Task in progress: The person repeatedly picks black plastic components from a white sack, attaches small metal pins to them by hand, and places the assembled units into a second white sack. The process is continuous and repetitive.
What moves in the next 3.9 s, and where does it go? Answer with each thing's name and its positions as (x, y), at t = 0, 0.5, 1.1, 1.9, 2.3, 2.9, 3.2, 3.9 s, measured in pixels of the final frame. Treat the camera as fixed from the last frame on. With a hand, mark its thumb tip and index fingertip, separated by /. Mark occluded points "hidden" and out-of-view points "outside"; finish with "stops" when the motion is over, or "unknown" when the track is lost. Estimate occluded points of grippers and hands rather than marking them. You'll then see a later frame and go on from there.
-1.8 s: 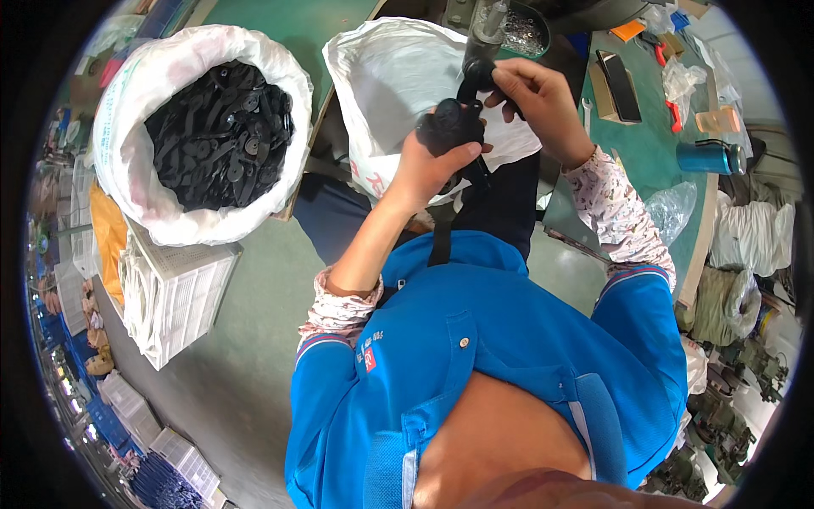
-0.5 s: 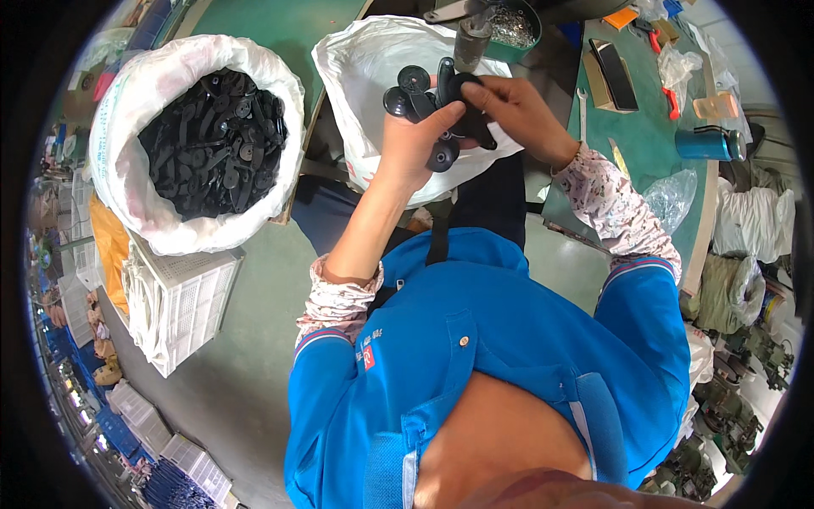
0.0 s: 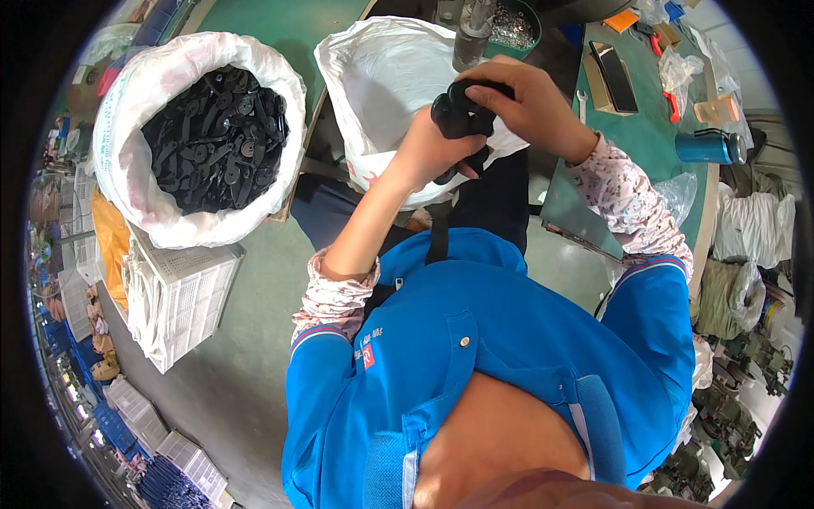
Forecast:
bunch of black plastic parts: (458, 122) (439, 128) (431, 100) (421, 97) (415, 96) (405, 97) hidden hidden
black plastic lever with round head: (477, 92) (501, 6) hidden hidden hidden hidden hidden hidden
black plastic lever with round head: hidden hidden hidden (501, 16) (479, 17) hidden hidden hidden
black plastic lever with round head: hidden hidden hidden hidden hidden (484, 107) (511, 46) hidden
black plastic lever with round head: hidden hidden hidden hidden hidden hidden (408, 120) (462, 129)
left hand: (482, 139)/(480, 116) (459, 124)/(457, 96) (442, 91)/(437, 71) (438, 91)/(431, 75) (415, 83)/(408, 65) (424, 77)/(417, 67) (441, 99)/(429, 72) (483, 123)/(472, 84)
right hand: (474, 89)/(462, 78) outside (473, 78)/(478, 75) (519, 21)/outside (498, 22)/(486, 24) (486, 97)/(465, 77) (514, 44)/(502, 21) (469, 157)/(460, 135)

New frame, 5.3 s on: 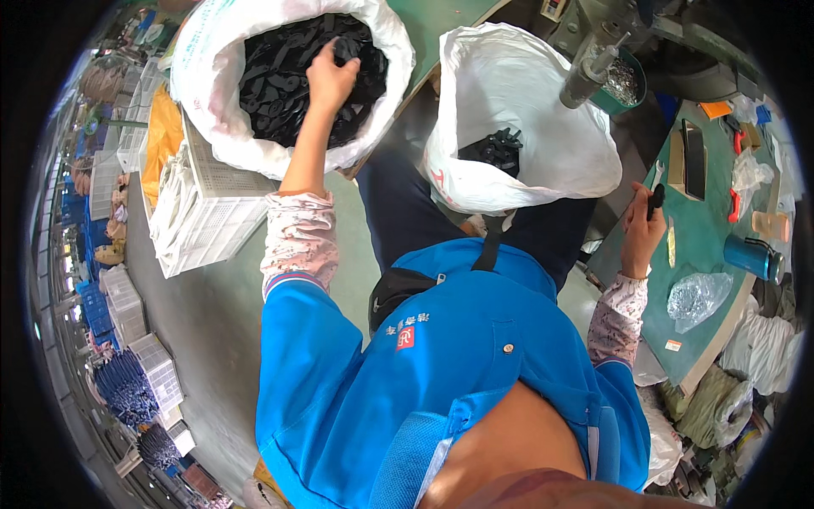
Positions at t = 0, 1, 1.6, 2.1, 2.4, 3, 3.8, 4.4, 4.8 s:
bunch of black plastic parts: (343, 53) (453, 74) (500, 76) (516, 78) (517, 84) (531, 107) (519, 117) (524, 110) (530, 115)
black plastic lever with round head: (655, 201) (521, 109) (597, 117) (615, 38) (623, 60) hidden hidden hidden hidden
black plastic lever with round head: hidden hidden hidden hidden hidden hidden (560, 165) (636, 72) (616, 76)
left hand: (354, 58)/(339, 43) (446, 72)/(439, 55) (492, 65)/(502, 53) (519, 74)/(511, 47) (518, 79)/(503, 43) (530, 98)/(524, 74) (524, 102)/(520, 80) (533, 112)/(530, 75) (541, 121)/(532, 71)
right hand: (642, 191)/(632, 185) (527, 103)/(504, 89) (602, 121)/(597, 105) (631, 22)/(614, 21) (606, 92)/(602, 67) (570, 143)/(554, 123) (572, 180)/(542, 159) (639, 24)/(628, 16) (615, 71)/(602, 70)

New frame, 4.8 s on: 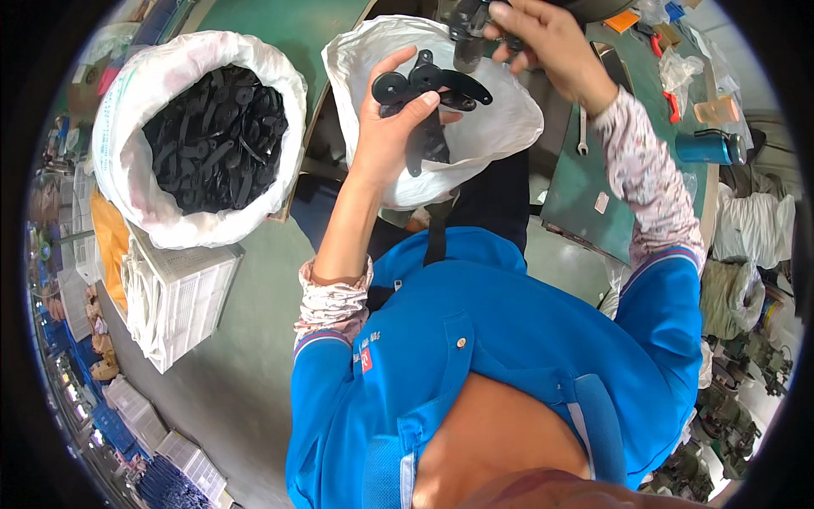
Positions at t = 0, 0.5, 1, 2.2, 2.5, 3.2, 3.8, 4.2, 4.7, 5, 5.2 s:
bunch of black plastic parts: (425, 94) (442, 123) (453, 138) (437, 145) (470, 171) hidden hidden hidden hidden hidden hidden
black plastic lever with round head: hidden (522, 55) (505, 40) hidden hidden hidden hidden hidden hidden hidden hidden
black plastic lever with round head: hidden hidden hidden (502, 105) (491, 110) (524, 6) hidden hidden hidden hidden hidden
black plastic lever with round head: hidden hidden hidden hidden hidden (443, 164) (446, 136) (486, 127) (485, 140) (465, 147) (469, 146)
left hand: (436, 96)/(414, 51) (435, 91)/(458, 94) (424, 86)/(474, 97) (428, 110)/(463, 126) (478, 130)/(491, 171) (460, 110)/(481, 121) (440, 102)/(458, 94) (267, 161)/(221, 139) (269, 169)/(260, 128) (263, 149)/(259, 118) (262, 148)/(261, 121)
right hand: (494, 19)/(484, 22) (521, 63)/(499, 52) (510, 28)/(487, 11) (536, 99)/(523, 79) (513, 109)/(505, 100) outside (447, 169)/(441, 161) (489, 147)/(484, 145) (491, 157)/(484, 153) (474, 163)/(466, 162) (478, 164)/(469, 162)

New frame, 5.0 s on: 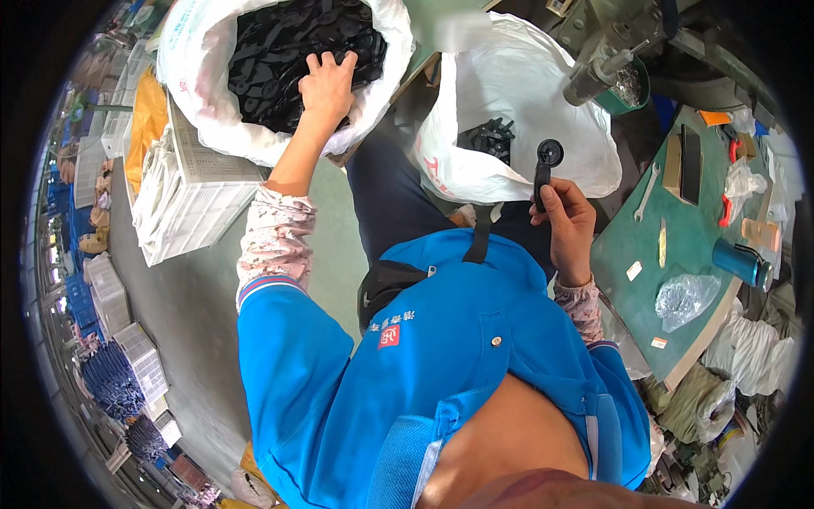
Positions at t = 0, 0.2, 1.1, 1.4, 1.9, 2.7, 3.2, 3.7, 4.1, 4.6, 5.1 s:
bunch of black plastic parts: hidden hidden (262, 57) (265, 48) (413, 60) (516, 95) (515, 91) (524, 87) (516, 72) (525, 78) (545, 100)
black plastic lever with round head: (544, 171) (548, 171) (578, 188) (566, 186) (522, 145) (655, 83) hidden hidden hidden hidden hidden
black plastic lever with round head: hidden hidden hidden hidden hidden hidden hidden (559, 131) (568, 127) (647, 80) hidden
left hand: (343, 89)/(351, 57) (342, 87)/(352, 62) (244, 45)/(249, 42) (242, 46)/(252, 28) (403, 29)/(433, 29) (511, 62)/(530, 70) (503, 55)/(531, 60) (529, 74)/(544, 80) (525, 73)/(520, 59) (523, 74)/(533, 68) (542, 91)/(558, 90)
right hand: (547, 189)/(538, 184) (550, 191)/(541, 185) (571, 190)/(577, 176) (573, 186)/(565, 166) (542, 159)/(528, 134) (668, 44)/(653, 34) (573, 116)/(570, 103) (562, 126)/(564, 102) (576, 124)/(571, 110) (650, 22)/(639, 24) (573, 145)/(570, 121)

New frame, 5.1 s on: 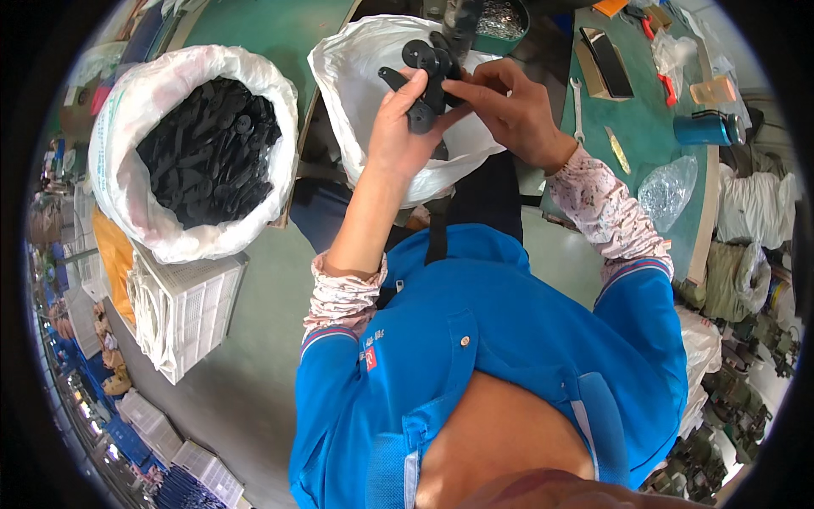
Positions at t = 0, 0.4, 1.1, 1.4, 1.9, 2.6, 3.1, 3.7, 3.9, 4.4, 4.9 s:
bunch of black plastic parts: (424, 79) (435, 107) (417, 89) (415, 81) (419, 101) hidden hidden hidden hidden hidden hidden
black plastic lever with round head: hidden (513, 80) (505, 12) outside hidden hidden hidden hidden hidden hidden hidden
black plastic lever with round head: hidden hidden hidden hidden (500, 64) (495, 41) (473, 6) hidden hidden hidden hidden
black plastic lever with round head: hidden hidden hidden hidden hidden (440, 148) (440, 130) (465, 155) (445, 180) (427, 200) (423, 202)
left hand: (415, 73)/(433, 63) (419, 91)/(444, 94) (406, 82)/(421, 72) (409, 76)/(412, 65) (416, 87)/(424, 82) (446, 104)/(466, 101) (435, 104)/(467, 115) (281, 170)/(265, 137) (245, 215)/(235, 161) (251, 210)/(240, 168) (246, 198)/(224, 172)
right hand: (473, 106)/(452, 86) (522, 85)/(496, 60) outside outside (500, 73)/(477, 54) (504, 36)/(488, 14) outside (488, 149)/(482, 145) (470, 173)/(464, 169) (455, 193)/(448, 192) (449, 195)/(443, 196)

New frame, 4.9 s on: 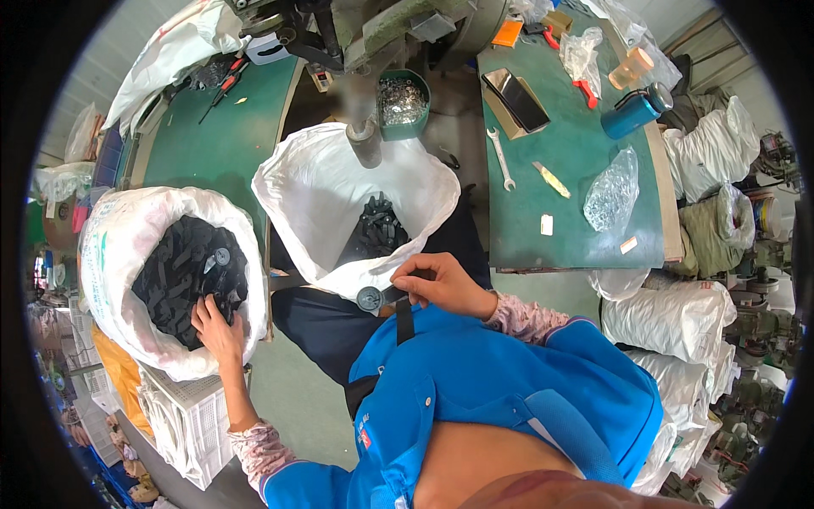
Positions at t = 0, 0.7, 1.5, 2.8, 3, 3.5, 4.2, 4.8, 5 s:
bunch of black plastic parts: hidden hidden (198, 304) (194, 297) (235, 277) (322, 232) (334, 230) (350, 241) (335, 228)
black plastic lever with round head: (379, 296) (373, 296) (386, 272) (396, 287) (382, 249) (388, 177) (386, 103) hidden hidden
black plastic lever with round head: hidden hidden hidden hidden hidden hidden hidden (383, 179) (402, 179)
left hand: (232, 317)/(208, 297) (223, 296)/(202, 285) (206, 302)/(186, 282) (195, 287)/(189, 282) (230, 270)/(229, 254) (320, 227)/(331, 200) (346, 232)/(351, 205) (360, 243)/(363, 201) (345, 220)/(334, 189)
right hand: (399, 284)/(396, 286) (401, 278)/(380, 283) (395, 299)/(369, 270) (400, 284)/(389, 279) (388, 250)/(375, 241) (388, 165)/(364, 154) (360, 61)/(355, 80) (409, 178)/(387, 164) (411, 173)/(386, 160)

